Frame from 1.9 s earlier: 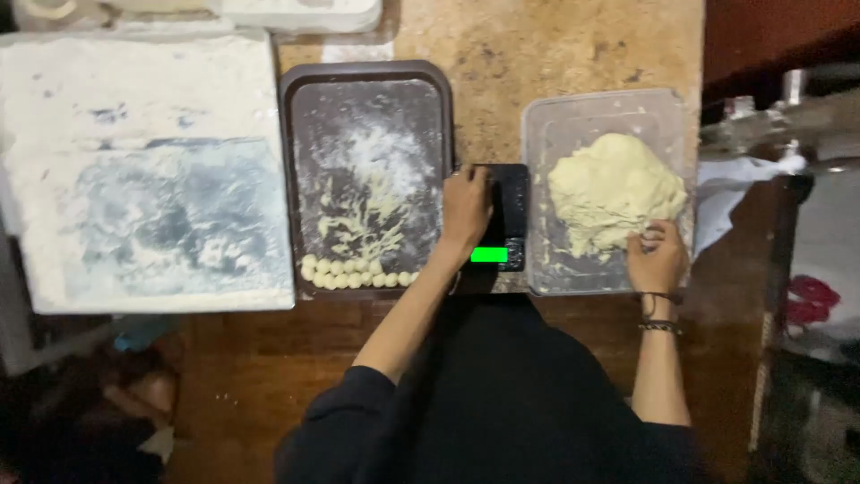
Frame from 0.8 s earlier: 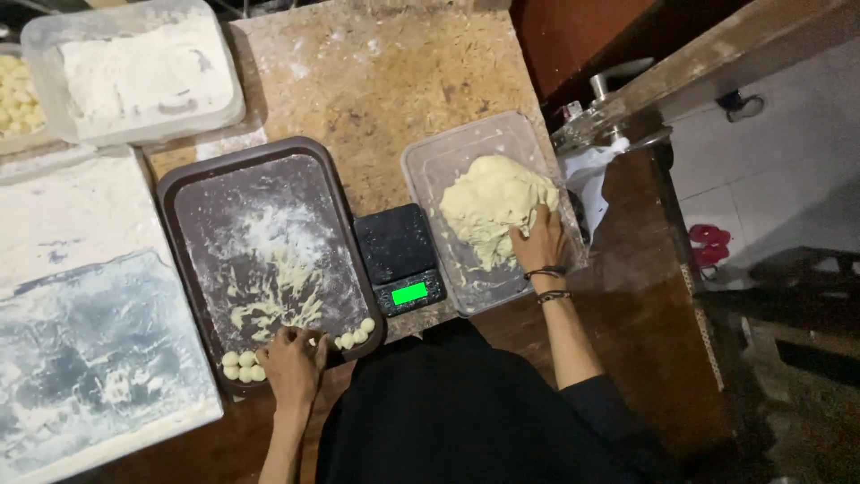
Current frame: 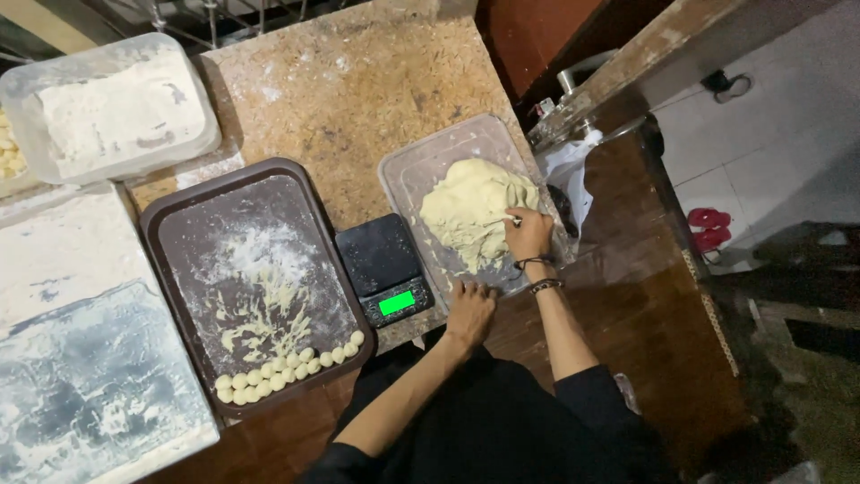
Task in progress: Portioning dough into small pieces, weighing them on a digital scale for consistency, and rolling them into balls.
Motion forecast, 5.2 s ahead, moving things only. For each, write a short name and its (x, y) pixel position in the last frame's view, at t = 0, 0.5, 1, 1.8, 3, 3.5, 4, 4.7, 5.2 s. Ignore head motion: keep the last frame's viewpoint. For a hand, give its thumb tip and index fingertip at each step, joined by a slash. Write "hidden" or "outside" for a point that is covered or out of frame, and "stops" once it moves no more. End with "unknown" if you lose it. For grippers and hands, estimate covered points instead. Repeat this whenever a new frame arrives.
small dough portion: (515, 219) (519, 233) (507, 240) hidden hidden (363, 259) stops
left hand: (487, 312)/(492, 296) (478, 308)/(486, 301) (486, 298)/(480, 287) (373, 264)/(369, 260) (372, 264)/(364, 245) (384, 277)/(382, 264) (362, 269)/(367, 261) (304, 260)/(319, 255) (298, 297)/(308, 287)
right hand: (504, 221)/(505, 213) (511, 233)/(510, 225) (500, 248)/(521, 211) (502, 240)/(508, 230) (403, 265)/(411, 238) (409, 258)/(406, 238) (460, 247)/(462, 227) (495, 229)/(494, 217) (507, 216)/(504, 213)

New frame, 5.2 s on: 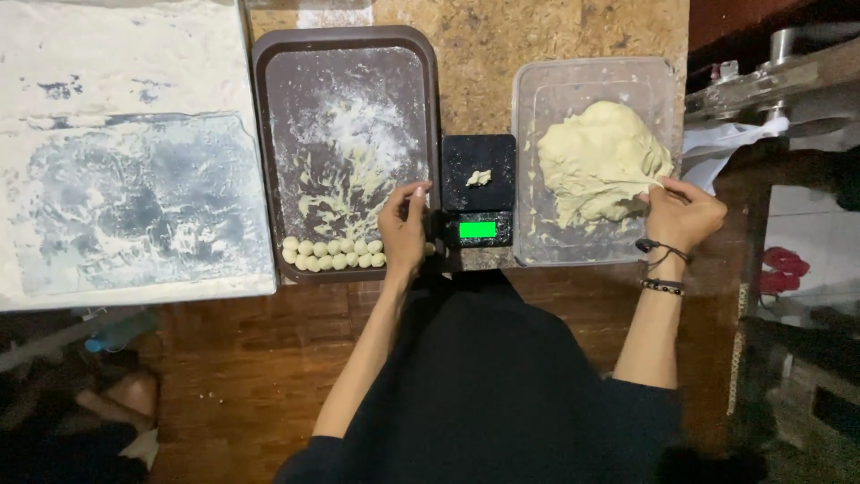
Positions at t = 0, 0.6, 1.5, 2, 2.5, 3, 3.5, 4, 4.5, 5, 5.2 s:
left hand: (419, 190)/(429, 184) (517, 224)/(519, 211) (488, 176)/(496, 171) (421, 146)/(421, 136) (415, 159)/(415, 151) (473, 190)/(471, 169) (469, 184)/(468, 173) (469, 184)/(464, 174) (441, 167)/(444, 167) (476, 189)/(479, 185) (503, 201)/(508, 197)
right hand: (657, 184)/(657, 180) (517, 223)/(523, 191) (633, 212)/(641, 197) (623, 210)/(631, 204) (624, 194)/(634, 196) (499, 181)/(496, 158) (487, 186)/(489, 175) (481, 182)/(479, 174) (474, 188)/(475, 168) (482, 193)/(473, 182) (505, 203)/(499, 196)

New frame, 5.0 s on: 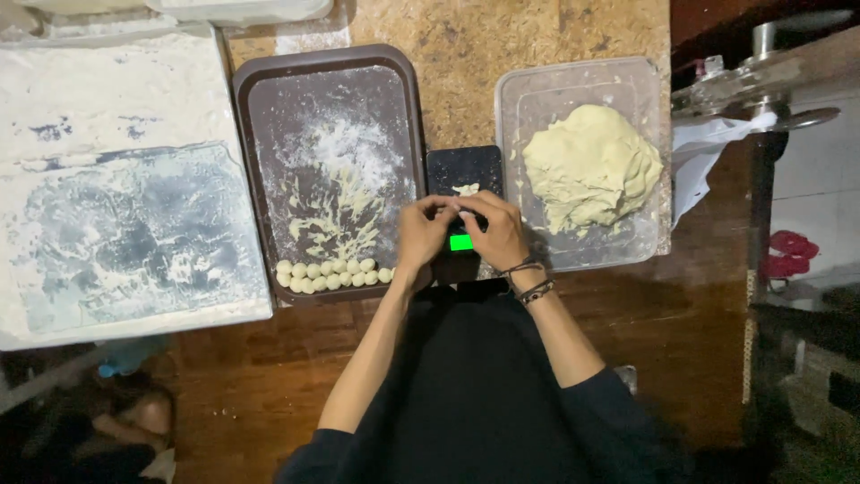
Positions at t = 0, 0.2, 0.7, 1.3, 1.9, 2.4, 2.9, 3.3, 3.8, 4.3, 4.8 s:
left hand: (456, 208)/(459, 203) (483, 219)/(488, 215) (452, 213)/(456, 210) (433, 217)/(432, 208) (454, 211)/(451, 191) (449, 202)/(447, 207) (444, 212)/(441, 199) (445, 203)/(448, 203) (427, 204)/(430, 206) (461, 202)/(466, 200) (515, 215)/(514, 211)
right hand: (462, 213)/(452, 202) (485, 221)/(478, 214) (616, 189)/(619, 187) (472, 210)/(471, 189) (466, 198)/(466, 191) (468, 198)/(470, 194) (458, 209)/(453, 192) (463, 197)/(463, 193) (461, 206)/(455, 193) (466, 208)/(454, 196) (516, 211)/(507, 206)

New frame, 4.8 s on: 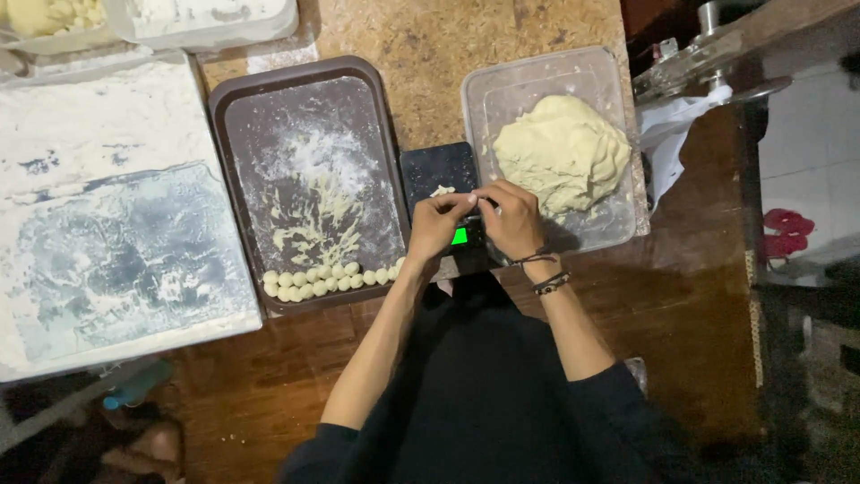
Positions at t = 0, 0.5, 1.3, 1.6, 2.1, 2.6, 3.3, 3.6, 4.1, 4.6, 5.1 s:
small dough portion: (442, 191) (442, 191) (442, 191) (442, 191) (436, 195) (385, 230) hidden hidden hidden (427, 241) (429, 193)
left hand: (479, 201)/(478, 197) (495, 176)/(495, 176) (542, 190)/(539, 184) (514, 194)/(510, 190) (383, 202)/(385, 206) (358, 180)/(401, 166) (306, 231)/(402, 185) (336, 230)/(409, 194) (324, 239)/(393, 196) (304, 225)/(334, 205) (334, 241)/(334, 248)
right hand: (481, 197)/(471, 193) (584, 174)/(577, 163) (603, 182)/(600, 175) (578, 178)/(568, 169) (441, 200)/(434, 191) (378, 262)/(377, 235) (310, 357)/(287, 266) (315, 361)/(291, 257) (353, 368)/(325, 272) (413, 247)/(410, 220) (543, 168)/(543, 162)

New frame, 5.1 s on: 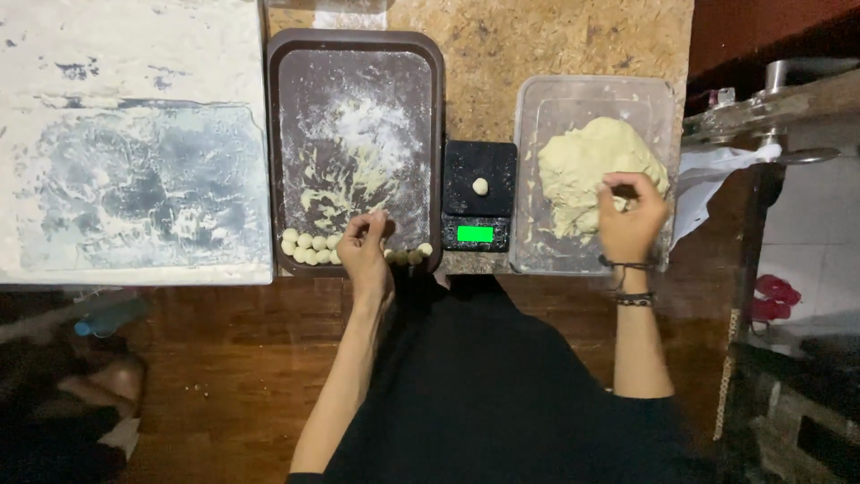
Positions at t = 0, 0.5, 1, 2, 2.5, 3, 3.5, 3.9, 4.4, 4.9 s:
small dough portion: (480, 186) (480, 186) (472, 187) (406, 225) (384, 245) stops
small ragged dough piece: hidden hidden hidden hidden hidden hidden hidden (678, 197) (665, 205) (540, 214)
left hand: (379, 213)/(377, 220) (339, 207)/(343, 209) (292, 232)/(293, 233) (267, 248)/(267, 241) (362, 254)/(363, 235) (400, 236)/(397, 220) (439, 238)/(437, 226) (466, 238)/(466, 227) (489, 245)/(489, 234) (565, 224)/(547, 195)
right hand: (600, 185)/(604, 179) (524, 187)/(526, 177) (461, 188)/(466, 173) (401, 231)/(395, 219) (375, 256)/(371, 231) (597, 222)/(619, 201) (631, 202)/(638, 193) (687, 195)/(699, 180) (658, 208)/(658, 202) (575, 217)/(564, 185)

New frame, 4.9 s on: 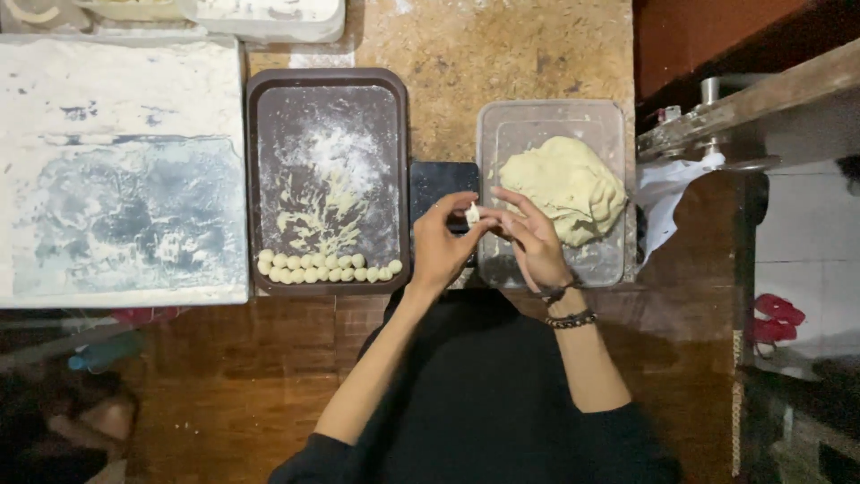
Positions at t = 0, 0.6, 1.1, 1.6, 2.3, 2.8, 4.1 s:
small ragged dough piece: (473, 214) (456, 208) (445, 205) (449, 203) (446, 204) (447, 206) hidden
left hand: (495, 222)/(477, 196) (445, 197)/(443, 187) (457, 210)/(449, 209) (443, 194)/(445, 190) (436, 213)/(444, 204) (445, 219)/(445, 196) (487, 222)/(484, 209)
right hand: (504, 215)/(495, 187) (575, 221)/(594, 198) (580, 216)/(584, 210) (617, 193)/(626, 183) (580, 219)/(599, 203) (590, 220)/(590, 214) (512, 226)/(499, 212)

